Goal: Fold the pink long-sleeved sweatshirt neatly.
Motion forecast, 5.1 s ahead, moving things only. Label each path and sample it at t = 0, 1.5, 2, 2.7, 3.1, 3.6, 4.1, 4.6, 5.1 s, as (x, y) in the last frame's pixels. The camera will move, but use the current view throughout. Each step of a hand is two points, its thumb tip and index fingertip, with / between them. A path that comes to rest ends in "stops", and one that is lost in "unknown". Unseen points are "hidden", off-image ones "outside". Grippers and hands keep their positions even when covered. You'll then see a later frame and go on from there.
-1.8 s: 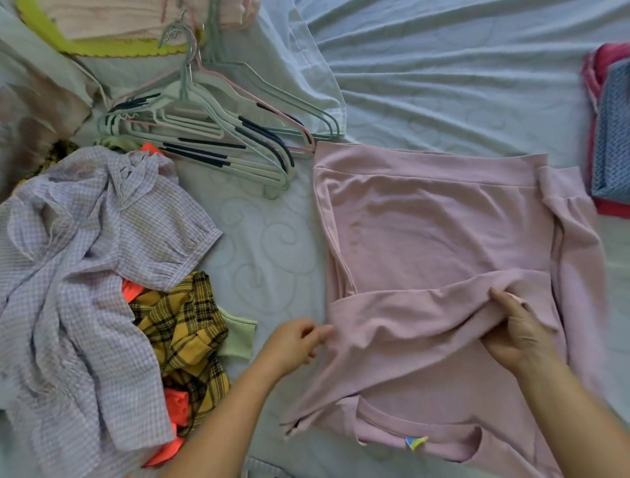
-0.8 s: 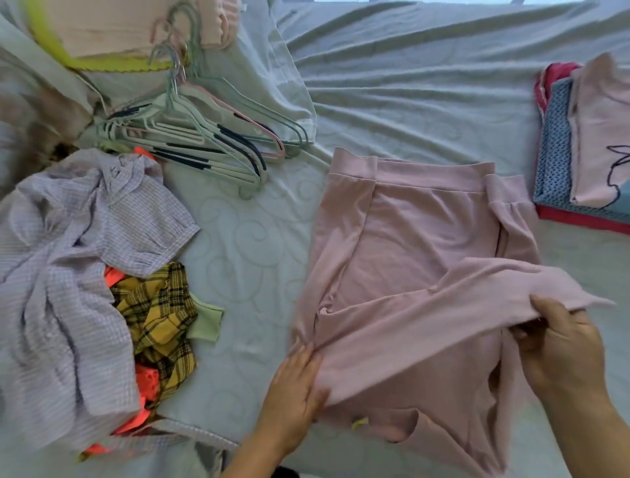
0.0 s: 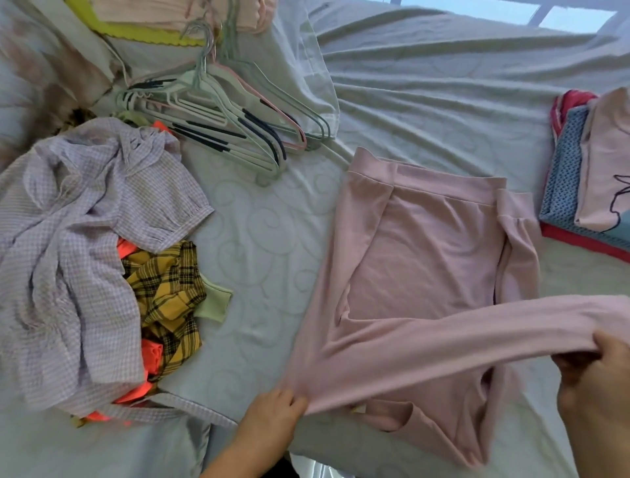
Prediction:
pink long-sleeved sweatshirt: (423, 306) (415, 291) (418, 291) (415, 299) (427, 302) (402, 279) (415, 277) (419, 288) (423, 292)
left hand: (285, 445)/(296, 417) (373, 155)/(374, 149) (373, 192)/(381, 166) (342, 425)/(335, 365) (310, 412)/(326, 377) (304, 388)/(308, 368) (306, 403)/(311, 389) (310, 408)/(290, 414) (301, 433)/(302, 418)
right hand: (594, 334)/(583, 324) (342, 316)/(357, 320) (356, 309)/(370, 322) (526, 310)/(514, 322) (617, 302)/outside (396, 144)/(403, 131) (372, 288)/(373, 291) (329, 344)/(322, 332) (341, 344)/(333, 329)

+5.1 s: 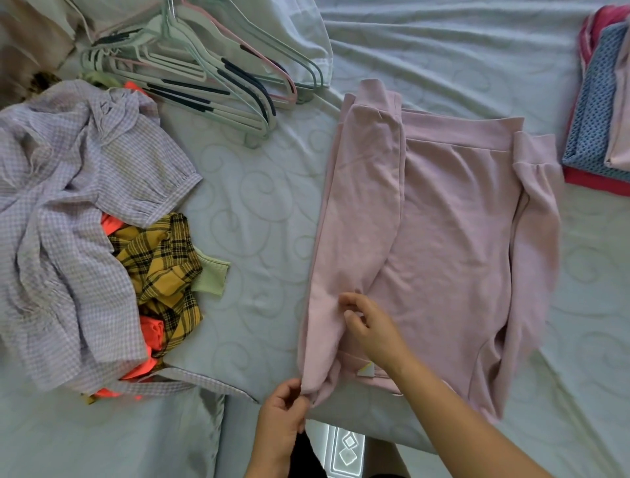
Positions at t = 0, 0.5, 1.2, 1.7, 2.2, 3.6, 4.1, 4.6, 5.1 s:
pink long-sleeved sweatshirt: (433, 251) (433, 253) (430, 251) (423, 263) (424, 294) (411, 230) (382, 258) (393, 245) (386, 251)
left hand: (310, 400)/(311, 385) (314, 402)/(320, 346) (315, 366)/(302, 358) (342, 394)/(336, 382) (460, 253)/(457, 247) (429, 273)/(430, 267) (408, 307)/(396, 302) (385, 283)/(383, 285) (376, 275)/(379, 275)
right hand: (347, 310)/(338, 295) (342, 309)/(329, 294) (351, 356)/(345, 349) (390, 371)/(390, 380) (506, 329)/(520, 334) (454, 325)/(467, 344) (503, 223)/(503, 229) (470, 95)/(461, 86) (434, 307)/(435, 313)

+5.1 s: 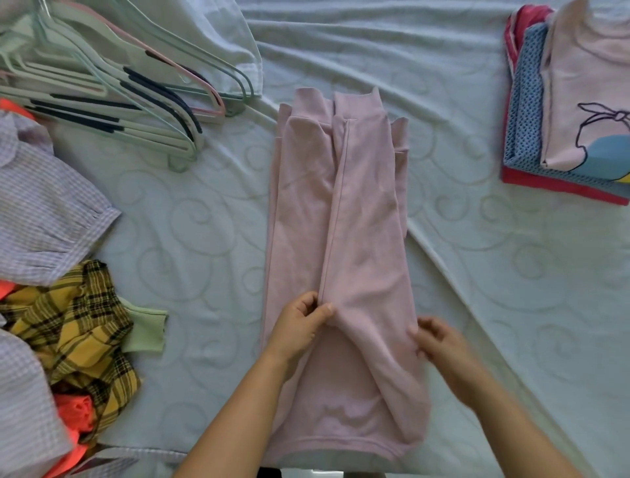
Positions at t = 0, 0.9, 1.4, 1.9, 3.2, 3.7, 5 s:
pink long-sleeved sweatshirt: (343, 276) (339, 278) (335, 269) (336, 274) (345, 235) (336, 303) (613, 114)
left hand: (335, 305)/(338, 305) (321, 314)/(315, 283) (338, 345)/(338, 325) (289, 352)/(273, 344) (275, 255)/(263, 278) (305, 315)/(280, 305) (564, 130)/(534, 112)
right hand: (399, 334)/(400, 335) (388, 385)/(398, 405) (384, 326)/(393, 337) (378, 344)/(399, 322) (403, 279)/(402, 291) (373, 331)/(372, 338) outside

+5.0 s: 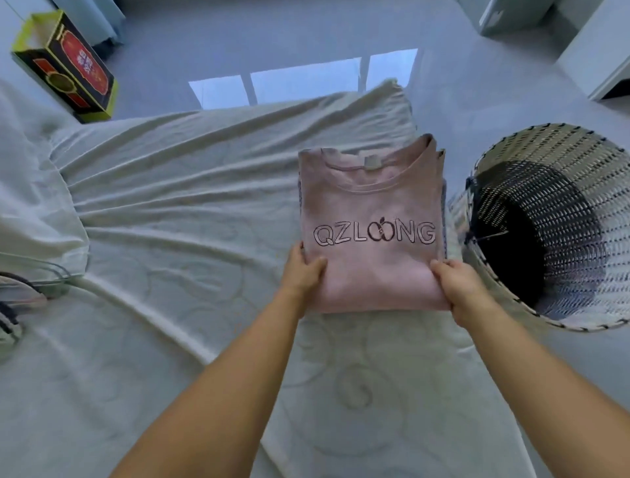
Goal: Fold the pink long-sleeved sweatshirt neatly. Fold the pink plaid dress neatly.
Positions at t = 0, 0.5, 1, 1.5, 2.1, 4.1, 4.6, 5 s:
pink long-sleeved sweatshirt: (374, 232) (377, 225) hidden hidden hidden (382, 210) stops
left hand: (329, 257)/(313, 241) (305, 251)/(296, 238) outside outside outside outside outside outside
right hand: (429, 264)/(423, 276) (438, 254)/(431, 257) (193, 454)/(193, 441) outside outside outside/(64, 434) outside unknown

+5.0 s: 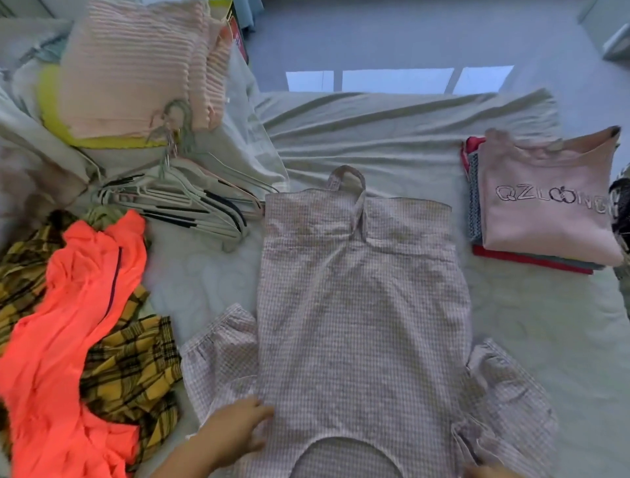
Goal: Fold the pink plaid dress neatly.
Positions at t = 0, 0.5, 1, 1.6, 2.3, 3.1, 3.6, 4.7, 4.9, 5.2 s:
pink plaid dress: (362, 340) (358, 309) (357, 293) (359, 320) (359, 330) (383, 328) (388, 327) (382, 341) (398, 334) (387, 329)
left hand: (269, 437)/(278, 406) (326, 323)/(304, 280) (324, 327)/(303, 288) (269, 305)/(251, 294) (265, 349)/(263, 346) (325, 225)/(305, 206) (357, 357)/(348, 316) (446, 401)/(426, 393) (479, 385)/(460, 379) (448, 398)/(453, 386)

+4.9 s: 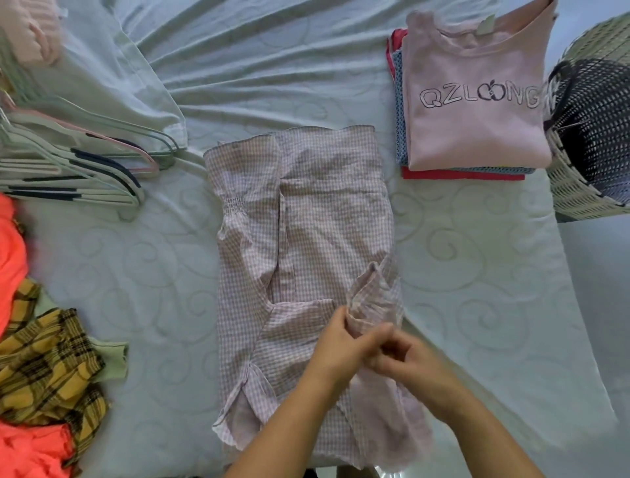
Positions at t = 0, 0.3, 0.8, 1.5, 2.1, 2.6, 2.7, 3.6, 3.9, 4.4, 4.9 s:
pink plaid dress: (310, 286) (307, 279) (278, 286) (288, 290) (279, 298) (261, 217) (266, 203) (287, 273) (285, 257) (330, 304) (390, 200)
left hand: (393, 324)/(379, 318) (360, 345)/(366, 330) (235, 380)/(245, 369) (251, 391)/(244, 394) (224, 396)/(226, 380) (173, 205)/(196, 202) (179, 194)/(189, 199) (242, 294)/(241, 290) (242, 249)/(247, 245) (277, 289)/(271, 285) (333, 181)/(320, 160)
right hand: (363, 353)/(356, 333) (391, 223)/(387, 233) (277, 217)/(276, 207) (341, 326)/(355, 311) (342, 370)/(359, 322) (313, 204)/(323, 201) (342, 173)/(338, 183) (316, 289)/(328, 290) (325, 252)/(327, 245) (379, 283)/(381, 280) (445, 187)/(439, 183)

